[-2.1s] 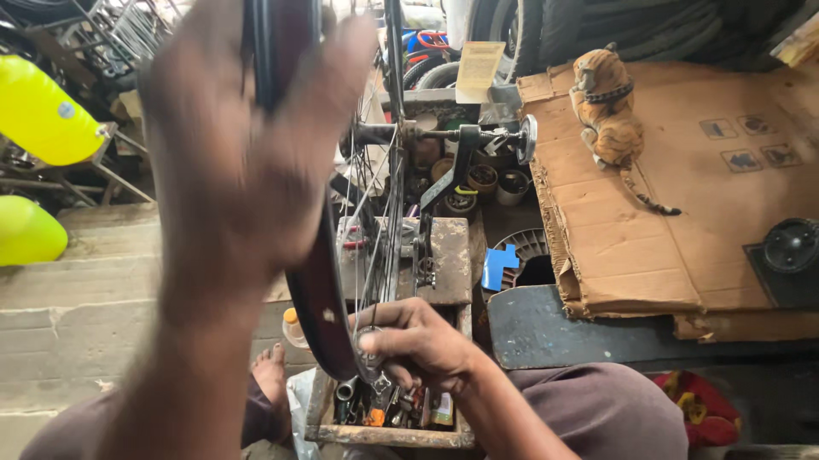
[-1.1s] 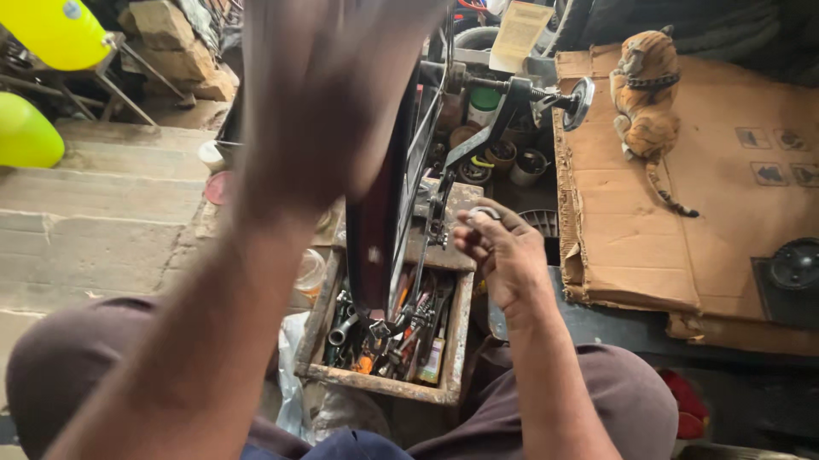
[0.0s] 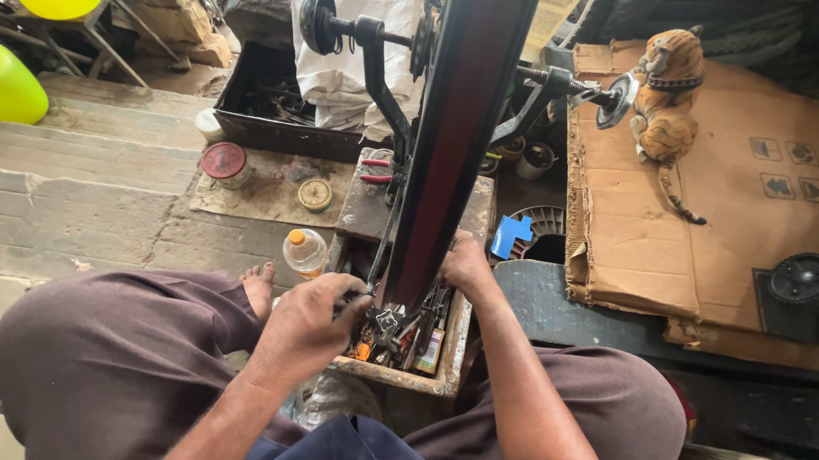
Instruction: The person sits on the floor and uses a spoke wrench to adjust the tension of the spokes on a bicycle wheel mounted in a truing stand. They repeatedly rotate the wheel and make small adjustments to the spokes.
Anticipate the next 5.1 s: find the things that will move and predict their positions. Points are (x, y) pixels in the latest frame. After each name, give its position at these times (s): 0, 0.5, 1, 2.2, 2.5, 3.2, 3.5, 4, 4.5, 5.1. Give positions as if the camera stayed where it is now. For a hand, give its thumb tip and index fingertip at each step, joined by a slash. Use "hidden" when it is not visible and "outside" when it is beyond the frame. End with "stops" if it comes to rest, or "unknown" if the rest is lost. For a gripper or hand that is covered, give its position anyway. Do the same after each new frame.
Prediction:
black bicycle wheel with red rim tape: (450, 128) (454, 128) (454, 128) (452, 129) (451, 130) (440, 135) (419, 135) (381, 144) (376, 150) (394, 157)
round metal spoke wrench: hidden hidden hidden hidden hidden hidden (423, 251) hidden hidden (360, 266)
left hand: (366, 303)/(361, 291) (389, 318)/(388, 281) (389, 315)/(391, 285) (397, 318)/(391, 287) (385, 314)/(391, 286) (420, 225)/(396, 204) (353, 154)/(358, 196) (403, 245)/(404, 230) (413, 265)/(391, 246) (382, 268)/(423, 253)
right hand: (429, 252)/(427, 248) (426, 254)/(429, 249) (425, 254)/(429, 247) (429, 253)/(428, 251) (427, 253)/(427, 248) (425, 245)/(424, 231) (425, 244)/(426, 238) (405, 255)/(392, 247) (434, 228)/(427, 228) (416, 228)/(406, 206)

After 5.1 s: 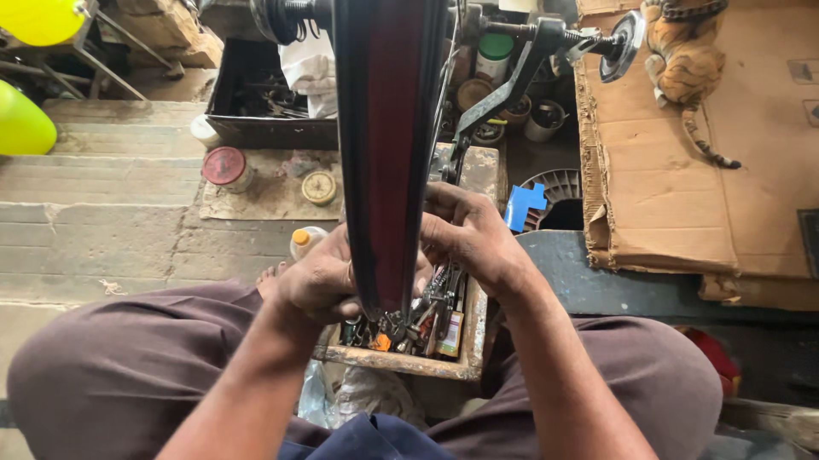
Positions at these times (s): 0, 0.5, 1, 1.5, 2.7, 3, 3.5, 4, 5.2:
black bicycle wheel with red rim tape: (389, 141) (338, 138) (314, 139) (305, 143) (372, 139) (364, 137) (356, 146) (357, 147) (347, 144)
round metal spoke wrench: (351, 273) (379, 250) (385, 255) (392, 259) hidden hidden (400, 258) (400, 260) hidden
left hand: (373, 274)/(418, 250) (367, 252)/(362, 235) (383, 270)/(372, 226) (395, 247)/(388, 255) (375, 270)/(416, 243) (383, 213)/(402, 219) (370, 277)/(402, 256) (405, 258)/(390, 251) (322, 178)/(325, 159)
right hand: (413, 220)/(402, 195) (404, 218)/(417, 180) (402, 227)/(404, 193) (402, 229)/(406, 196) (441, 189)/(430, 181) (424, 197)/(420, 194) (411, 192)/(414, 214) (409, 203)/(410, 194) (405, 251)/(407, 241)

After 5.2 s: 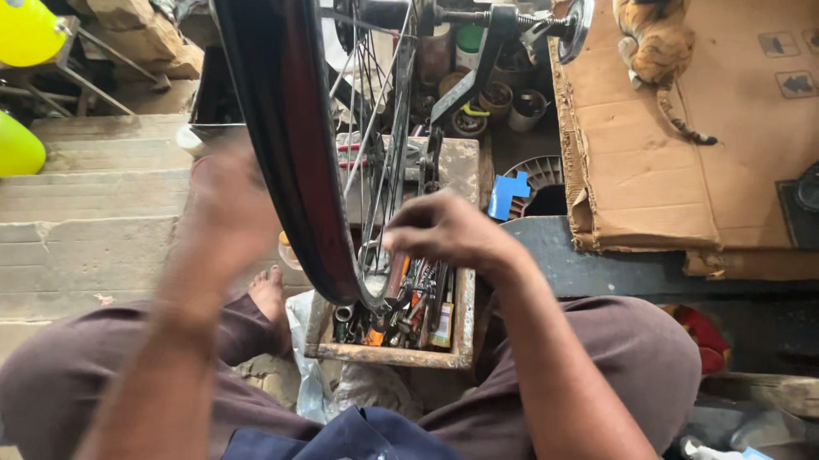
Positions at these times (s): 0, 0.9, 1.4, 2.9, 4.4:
black bicycle wheel with red rim tape: (320, 141) (357, 118) (415, 113) (412, 131) (413, 137)
left hand: (295, 175)/(299, 157) (288, 150)/(313, 109) (348, 300)/(343, 298) (371, 306)/(368, 273) (382, 306)/(368, 267)
right hand: (384, 243)/(387, 234) (426, 224)/(433, 225) (425, 229)/(438, 227) (425, 227)/(433, 216) (422, 230)/(429, 217)

